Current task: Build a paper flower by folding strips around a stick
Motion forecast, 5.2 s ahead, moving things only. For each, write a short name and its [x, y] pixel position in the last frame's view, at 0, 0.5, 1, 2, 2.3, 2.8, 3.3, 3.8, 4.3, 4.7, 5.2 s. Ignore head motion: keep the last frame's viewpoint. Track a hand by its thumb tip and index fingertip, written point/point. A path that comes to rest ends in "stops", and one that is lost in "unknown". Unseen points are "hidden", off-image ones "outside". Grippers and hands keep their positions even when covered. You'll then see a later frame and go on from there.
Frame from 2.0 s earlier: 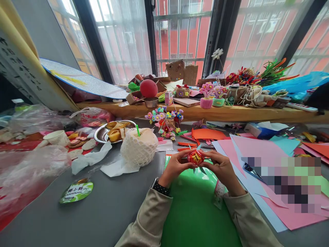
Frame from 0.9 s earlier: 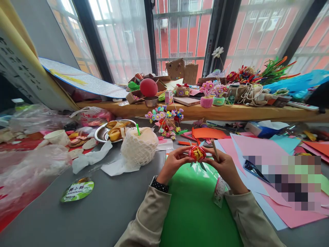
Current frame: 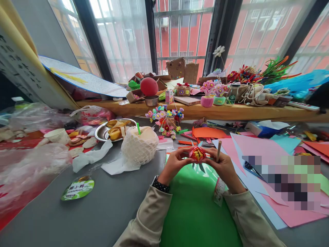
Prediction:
red and yellow paper flower: [197, 155] [196, 149] [202, 141] [196, 143] [193, 148] [192, 150] [196, 164] [195, 174] [197, 178] stops
thin wooden stick: [218, 151] [227, 153] [211, 159] [198, 163] [201, 168] [196, 173] [196, 170] [202, 158] [209, 150] [205, 153] [201, 155]
left hand: [195, 162]/[195, 149] [192, 155]/[190, 143] [188, 150]/[193, 150] [194, 156]/[195, 153] [197, 158]/[198, 154] [194, 157]/[196, 156] [194, 159]/[195, 159] [197, 161]/[196, 160] [195, 159]/[195, 163] [197, 168]/[196, 165] [198, 169]/[194, 167]
right hand: [202, 160]/[200, 149] [207, 154]/[204, 148] [211, 151]/[211, 149] [201, 156]/[198, 155] [202, 155]/[199, 161] [199, 157]/[196, 162] [200, 160]/[195, 151] [199, 161]/[201, 165] [200, 163]/[200, 164] [198, 165]/[200, 167] [198, 166]/[199, 168]

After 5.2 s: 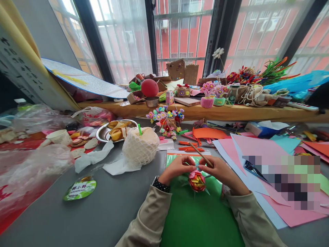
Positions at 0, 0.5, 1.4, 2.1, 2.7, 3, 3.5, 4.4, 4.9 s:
red and yellow paper flower: [197, 180] [197, 180] [198, 179] [198, 165] [198, 163] stops
thin wooden stick: [202, 155] [196, 157] [194, 153] [201, 146] [203, 145] [201, 146] [200, 146] [202, 146] [195, 149]
left hand: [198, 169]/[194, 167] [196, 169]/[193, 168] [198, 167]/[195, 167] [200, 166]/[200, 158] [201, 164]/[199, 157] [203, 167]/[198, 156] [203, 167]/[199, 156] [200, 162]/[196, 153] [200, 164]/[200, 155]
right hand: [198, 166]/[200, 168] [199, 166]/[200, 169] [200, 167]/[198, 169] [203, 158]/[200, 155] [203, 156]/[201, 155] [204, 157]/[201, 154] [203, 157]/[201, 155] [207, 158]/[199, 153] [201, 157]/[199, 155]

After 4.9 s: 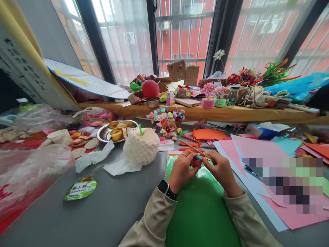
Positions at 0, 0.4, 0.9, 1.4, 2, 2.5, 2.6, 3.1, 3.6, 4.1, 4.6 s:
red and yellow paper flower: [197, 161] [197, 162] [197, 162] [195, 159] [191, 155] [181, 158] [182, 158] [182, 158] [192, 154] stops
thin wooden stick: [196, 150] [194, 152] [193, 156] [202, 147] [204, 144] [188, 156] [188, 157] [189, 157] [199, 148] [200, 147] [197, 147]
left hand: [201, 165]/[200, 156] [200, 164]/[199, 159] [199, 165]/[200, 158] [201, 163]/[196, 153] [186, 148]/[185, 148] [176, 145]/[181, 150] [176, 145]/[182, 150] [178, 146]/[184, 151] [179, 145]/[182, 141] [199, 162]/[192, 144] [199, 161]/[190, 146]
right hand: [202, 158]/[200, 155] [203, 159]/[200, 157] [201, 159]/[201, 158] [206, 159]/[199, 152] [206, 158]/[199, 151] [199, 167]/[189, 154] [199, 168]/[189, 154] [195, 166]/[188, 159] [198, 160]/[200, 156] [200, 158]/[204, 160] [203, 156]/[201, 159]

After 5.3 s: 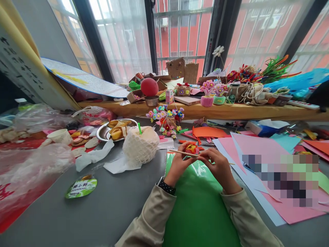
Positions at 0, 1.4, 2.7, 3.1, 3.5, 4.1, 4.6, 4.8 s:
thin wooden stick: [198, 157] [198, 160] [208, 163] [212, 162] [211, 163] [213, 167] [212, 166] [212, 164]
left hand: [198, 158]/[192, 143] [199, 163]/[195, 146] [195, 161]/[196, 160] [194, 162]/[195, 161] [192, 161]/[193, 161] stops

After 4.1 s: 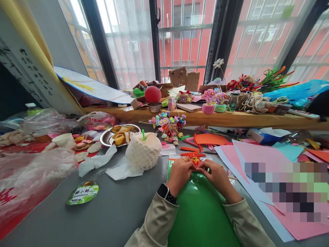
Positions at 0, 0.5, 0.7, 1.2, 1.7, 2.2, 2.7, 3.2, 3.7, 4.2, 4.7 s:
thin wooden stick: [216, 175] [214, 174] [214, 172] [212, 171] [210, 170] [201, 169] [190, 175] [190, 173] [190, 173] [191, 173] [198, 168]
left hand: [193, 169]/[195, 169] [195, 168]/[195, 168] [194, 167]/[195, 168] [195, 167]/[196, 167] [195, 166]/[196, 167] [172, 147]/[179, 143] [190, 156]/[193, 149] [190, 157]/[194, 154] [192, 159]/[195, 156] [192, 159]/[195, 156] [187, 154]/[191, 148]
right hand: [197, 168]/[198, 170] [198, 169]/[200, 171] [197, 167]/[200, 172] [198, 167]/[201, 172] [198, 166]/[200, 169] [200, 169]/[202, 172] [195, 174]/[196, 177] stops

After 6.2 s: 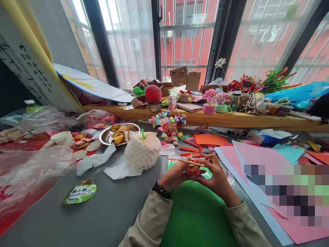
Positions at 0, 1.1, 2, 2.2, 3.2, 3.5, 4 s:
red and yellow paper flower: [193, 170] [197, 162] [198, 167] [199, 171] [199, 187] [198, 185] [199, 183]
thin wooden stick: [190, 162] [214, 152] [221, 159] [222, 160] [205, 173] [204, 171] [205, 167]
left hand: [192, 159]/[201, 157] [193, 161]/[196, 155] [199, 169]/[197, 158] [197, 165]/[198, 157] [197, 178]/[196, 177] [198, 175]/[195, 175] [196, 174]/[196, 172]
right hand: [195, 177]/[194, 159] [207, 160]/[205, 161] [205, 162]/[204, 162] [204, 163]/[203, 162] [199, 176]/[199, 176] [200, 174]/[199, 174] [201, 171]/[200, 172]

